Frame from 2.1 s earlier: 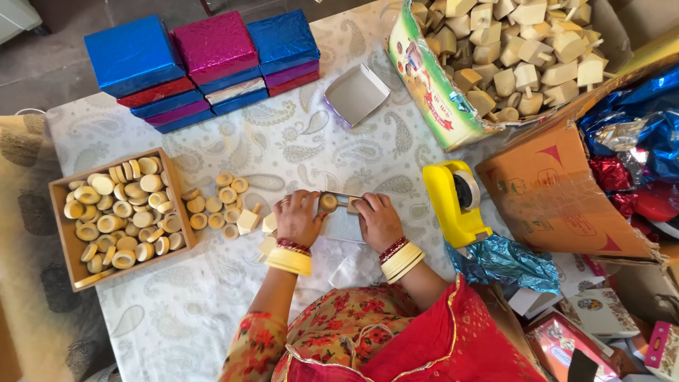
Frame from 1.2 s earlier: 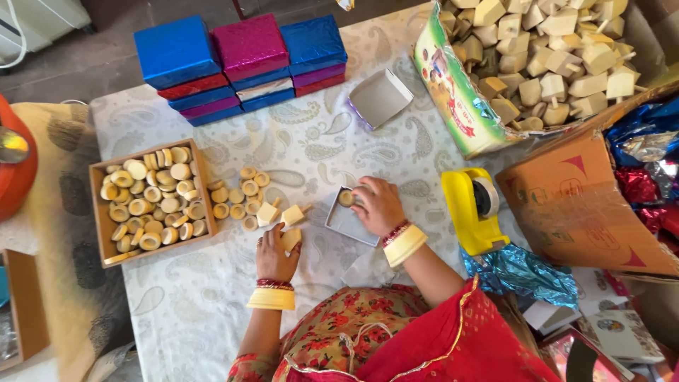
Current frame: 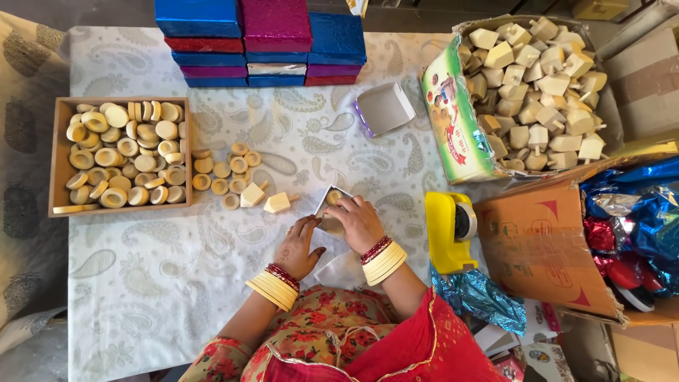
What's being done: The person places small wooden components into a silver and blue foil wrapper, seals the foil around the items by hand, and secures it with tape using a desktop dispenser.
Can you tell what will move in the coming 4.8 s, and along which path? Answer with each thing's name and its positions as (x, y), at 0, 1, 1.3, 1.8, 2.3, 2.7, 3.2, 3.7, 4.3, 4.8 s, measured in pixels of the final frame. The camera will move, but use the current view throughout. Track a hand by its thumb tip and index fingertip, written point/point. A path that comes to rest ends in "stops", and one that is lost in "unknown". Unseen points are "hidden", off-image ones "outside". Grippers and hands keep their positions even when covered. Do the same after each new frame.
left hand: (324, 250)/(318, 219) (321, 251)/(318, 221) (320, 251)/(318, 222) (319, 252)/(318, 224) (319, 253)/(318, 229) (291, 214)/(285, 200) (252, 167)/(237, 152) (229, 172)/(219, 153) (227, 209)/(228, 192) (243, 209)/(233, 202)
right hand: (343, 219)/(328, 212) (347, 226)/(333, 217) (341, 222)/(326, 205) (335, 230)/(325, 213) (376, 209)/(382, 192) (386, 226)/(398, 214) (387, 231)/(397, 215) (385, 234)/(394, 217) (378, 238)/(386, 220) (363, 240)/(365, 227)

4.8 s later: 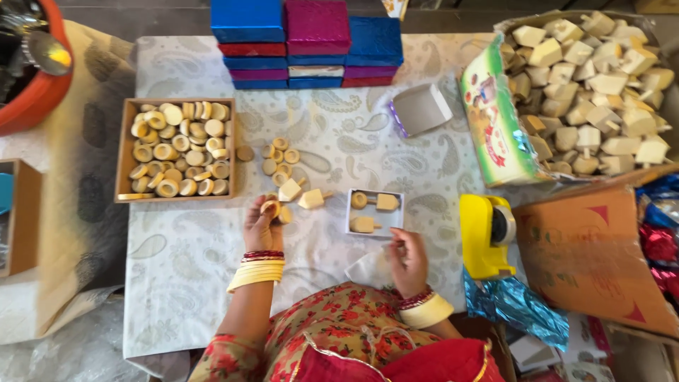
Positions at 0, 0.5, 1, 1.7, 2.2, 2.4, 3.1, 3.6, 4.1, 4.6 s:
cream and purple patterned box lid: (420, 109) (420, 109) (420, 109) (420, 109) (420, 109) (420, 109) (420, 109) (420, 109) (420, 109) (398, 132)
wooden spinning top: (312, 198) (312, 198) (312, 198) (312, 198) (312, 198) (312, 198) (312, 198) (312, 198) (312, 198) (300, 190)
wooden spinning top: (290, 190) (290, 190) (290, 190) (290, 190) (290, 190) (290, 190) (290, 190) (290, 190) (290, 190) (276, 187)
round wooden disc: (269, 208) (347, 232) (331, 235) (376, 227) (389, 234) stops
left hand: (275, 208)/(266, 200) (339, 229)/(343, 220) (315, 226)/(314, 212) (275, 174)/(258, 167) (275, 185)/(264, 178) (324, 208)/(308, 193) (375, 256)/(378, 225) (363, 251)/(363, 214) (327, 227)/(331, 206) (307, 215)/(310, 202)
right hand: (390, 245)/(391, 231) (364, 243)/(366, 227) (336, 233)/(337, 228) (380, 223)/(386, 215) (396, 228)/(389, 225) (384, 225)/(384, 213) (392, 248)/(395, 225) (394, 244)/(396, 216) (400, 169)/(407, 150) (392, 162)/(403, 140)

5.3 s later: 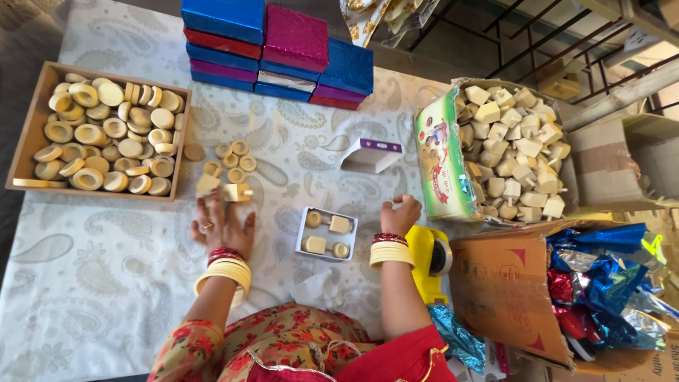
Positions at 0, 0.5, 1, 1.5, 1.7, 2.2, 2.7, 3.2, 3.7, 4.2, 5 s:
small white box tray: (326, 235) (326, 235) (326, 235) (322, 251) (323, 254) hidden hidden hidden hidden hidden hidden
cream and purple patterned box lid: (371, 156) (371, 156) (340, 198) (325, 244) (320, 248) (312, 254) (306, 252) (299, 256) (310, 252) (300, 255) (297, 247)
white wiping tissue: (317, 289) (317, 289) (317, 289) (317, 289) (317, 289) (317, 289) (340, 255) (311, 251) (312, 223) (321, 216) (311, 211)
left hand: (251, 214)/(231, 195) (259, 225)/(239, 208) (262, 228)/(246, 213) (309, 244)/(293, 220) (309, 246)/(295, 220) (307, 268)/(296, 211) (308, 271)/(296, 210) (307, 267)/(296, 211) stops
right hand: (388, 200)/(393, 203) (349, 178)/(345, 163) (407, 210)/(399, 201) (344, 237)/(351, 227) (338, 241)/(351, 231) (331, 254)/(342, 235) (349, 260)/(343, 252) (311, 267)/(308, 259) (312, 239)/(306, 233) (315, 227)/(313, 219) (306, 216)/(307, 211)

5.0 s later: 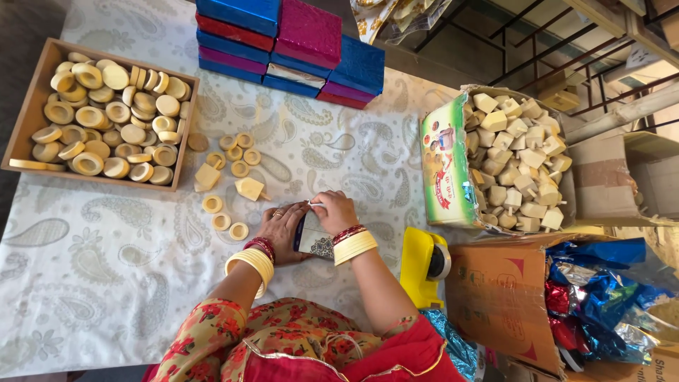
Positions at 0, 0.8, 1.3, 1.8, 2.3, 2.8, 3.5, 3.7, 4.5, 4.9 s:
cream and purple patterned box lid: (318, 233) (330, 231) (333, 233) (345, 243) (343, 245) (340, 238) (338, 245) (336, 246) (332, 245) (337, 243)
white wiping tissue: (316, 204) (355, 247) (351, 235) (355, 234) (365, 240) (336, 286) (341, 265) (347, 228) (316, 236) (355, 270)
left hand: (311, 257)/(305, 206) (316, 255)/(312, 213) (323, 276)/(316, 245) (325, 273)/(354, 223) (335, 278)/(340, 223) (333, 268)/(335, 219) (324, 268)/(319, 212) (322, 272)/(318, 214) (318, 270)/(313, 215) (320, 265)/(316, 211)
right hand: (314, 207)/(315, 202) (344, 263)/(356, 247) (345, 253)/(355, 235) (357, 247)/(361, 237) (363, 255)/(370, 242) (344, 290)/(342, 288) (354, 274)/(341, 265) (355, 235)/(346, 226) (332, 237)/(320, 234) (366, 274)/(355, 272)

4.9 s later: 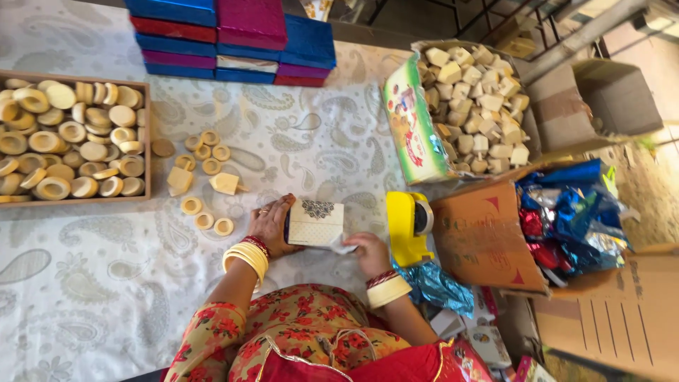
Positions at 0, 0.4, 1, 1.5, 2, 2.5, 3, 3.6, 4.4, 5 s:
cream and purple patterned box lid: (316, 223) (346, 219) (393, 218) stops
white wiping tissue: (342, 245) (386, 236) (394, 242) stops
blue and silver foil sheet: hidden hidden hidden hidden (574, 191) (603, 185) outside (442, 196) (360, 183) (328, 180)
blue and silver foil sheet: hidden hidden hidden hidden hidden hidden outside (500, 233) (507, 234) (513, 245)
left hand: (304, 247)/(290, 196) (300, 235)/(288, 192) (304, 223)/(295, 186) (295, 221)/(282, 187) (291, 220)/(283, 193) (289, 220)/(281, 191) (309, 219)/(299, 181) (381, 215)/(383, 195) (309, 207)/(316, 196) (311, 220)/(296, 200)
right hand: (353, 247)/(342, 248) (390, 243)/(391, 230) (482, 230)/(485, 218) (642, 207)/(647, 201) (584, 187)/(590, 178) (630, 188)/(636, 187) outside (429, 253)/(430, 228) (503, 259)/(514, 255) (544, 279)/(546, 267)

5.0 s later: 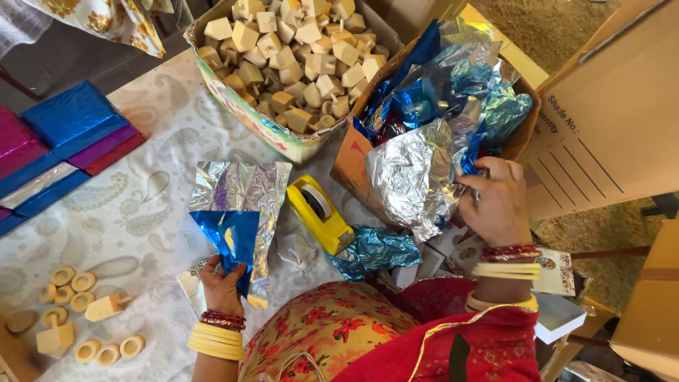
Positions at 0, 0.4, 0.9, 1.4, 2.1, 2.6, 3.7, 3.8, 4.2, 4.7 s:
cream and purple patterned box lid: (195, 286) (195, 286) (195, 286) (195, 286) (195, 286) (195, 286) (235, 299) (241, 294) (262, 282) (223, 288)
blue and silver foil sheet: (238, 218) (238, 221) (233, 206) (235, 211) (224, 224) (221, 245) (85, 252) (86, 254) (192, 270) (220, 239)
blue and silver foil sheet: (419, 178) (463, 157) (438, 169) (433, 173) (451, 175) stops
left hand: (243, 265)/(221, 255) (243, 263)/(216, 265) (276, 251)/(246, 233) (256, 266)/(244, 245) (193, 270)/(183, 270) (176, 309)/(165, 311) (162, 278)/(159, 271) (173, 274)/(174, 265) (269, 277)/(267, 264) (291, 276)/(287, 258)
right hand: (468, 195)/(462, 181) (512, 179)/(521, 180) (442, 198)/(431, 186) (426, 181)/(425, 178) (429, 184)/(440, 179) (287, 285)/(276, 267) (275, 272)/(268, 245) (281, 270)/(273, 244) (313, 248)/(302, 226) (276, 255)/(265, 236)

